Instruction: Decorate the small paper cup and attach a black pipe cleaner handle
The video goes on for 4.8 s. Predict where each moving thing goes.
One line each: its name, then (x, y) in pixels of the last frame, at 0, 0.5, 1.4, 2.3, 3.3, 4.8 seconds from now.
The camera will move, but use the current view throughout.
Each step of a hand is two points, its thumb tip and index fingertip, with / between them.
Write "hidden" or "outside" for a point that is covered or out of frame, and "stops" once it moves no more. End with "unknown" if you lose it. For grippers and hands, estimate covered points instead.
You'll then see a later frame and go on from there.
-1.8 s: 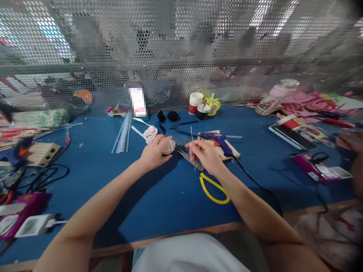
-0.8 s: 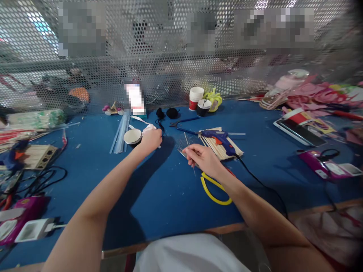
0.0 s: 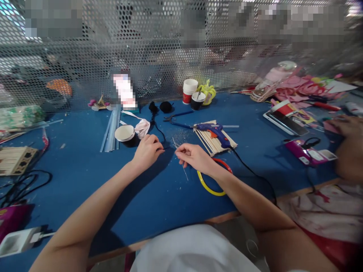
thin silver wire: (180, 158) (178, 154) (168, 143) stops
blue hot glue gun: (216, 132) (216, 132) (214, 129) (205, 138) stops
left hand: (164, 150)/(163, 150) (178, 155)/(179, 149) (170, 144)/(174, 145) (168, 142)/(168, 145) stops
right hand: (177, 153)/(177, 155) (177, 151)/(178, 151) (218, 136)/(220, 133) (200, 148)/(198, 145) (206, 147)/(196, 146) (203, 150)/(194, 148)

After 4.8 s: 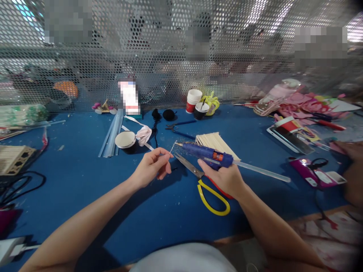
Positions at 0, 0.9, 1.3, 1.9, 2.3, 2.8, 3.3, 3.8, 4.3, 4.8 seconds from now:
thin silver wire: (170, 153) (169, 153) (168, 151) (167, 152) (174, 165) (189, 163) (183, 161) (179, 157) stops
black pipe cleaner strand: (170, 164) (170, 165) (171, 166) (168, 167) (173, 165) (175, 163) (176, 164) (174, 157) stops
blue hot glue gun: (208, 154) (208, 154) (213, 143) (214, 140) (219, 145) stops
left hand: (171, 155)/(172, 158) (171, 154)/(172, 157) (169, 153)/(170, 156) (168, 154)/(169, 155) (176, 162)/(175, 161) (178, 168)/(177, 164) (175, 166)/(175, 168) (171, 159)/(173, 160) stops
right hand: (205, 164)/(196, 161) (206, 163)/(196, 160) (207, 153)/(208, 152) (216, 143)/(223, 145) (182, 163)/(179, 160) (190, 151)/(191, 154) (185, 160)/(184, 157) (180, 155)/(177, 154) (179, 158)/(177, 158) (178, 157)/(177, 160)

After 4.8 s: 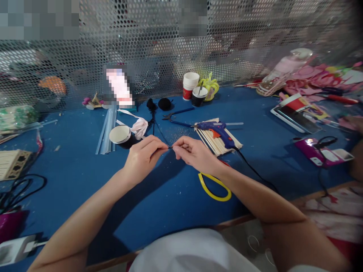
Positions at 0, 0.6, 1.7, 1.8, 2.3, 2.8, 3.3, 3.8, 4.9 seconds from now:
right hand: (175, 149)/(174, 151) (175, 145)/(178, 153) (174, 149)/(177, 154) (174, 149)/(176, 153) (174, 150)/(170, 149) (175, 148)/(175, 154) (174, 153)/(173, 158) (175, 150)/(175, 155) (176, 154)/(175, 159)

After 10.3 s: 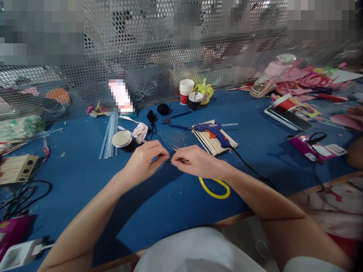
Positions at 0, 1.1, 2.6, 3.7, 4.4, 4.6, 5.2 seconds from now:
thin silver wire: (171, 159) (171, 154) (172, 153) (173, 155) (173, 151) (172, 155) (172, 152)
black pipe cleaner strand: (170, 158) (169, 153) (170, 152) (171, 154) (171, 150) (171, 154) (169, 150)
left hand: (167, 156)/(169, 159) (167, 154)/(166, 156) (167, 154)/(167, 156) (170, 157)/(171, 160) (170, 157)/(172, 160) (170, 157)/(171, 160) (168, 152)/(168, 151)
right hand: (176, 162)/(174, 167) (175, 155)/(172, 157) (175, 154)/(173, 156) (177, 154)/(174, 159) (176, 152)/(175, 155) (177, 156)/(174, 160) (172, 155)/(173, 156)

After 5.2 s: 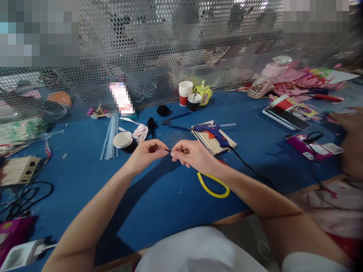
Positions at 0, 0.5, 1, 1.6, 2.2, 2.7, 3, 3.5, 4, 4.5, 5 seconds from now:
thin silver wire: (171, 152) (172, 150) (175, 178) (165, 181) (164, 177) (164, 177) (165, 180) (165, 178) (164, 179) (166, 180) (167, 184)
black pipe cleaner strand: (168, 150) (169, 147) (170, 153) (169, 157) (172, 160) (173, 160) (171, 159) (170, 159) (170, 155) (169, 158) (171, 162)
left hand: (168, 152)/(167, 151) (171, 150)/(167, 151) (174, 160)/(169, 161) (173, 164)/(170, 163) (173, 167)/(170, 167) (173, 167)/(170, 166) (174, 164)/(171, 164) (173, 160)/(171, 161) (172, 155)/(169, 156) (172, 163)/(170, 160) (176, 165)/(170, 165)
right hand: (172, 154)/(172, 156) (172, 152)/(173, 151) (174, 146)/(168, 144) (172, 151)/(168, 153) (171, 153)/(178, 162) (171, 152)/(176, 160) (170, 154)/(175, 157) (170, 155)/(173, 156) (171, 153)/(174, 156) (170, 157)/(173, 159) (171, 158)/(171, 160)

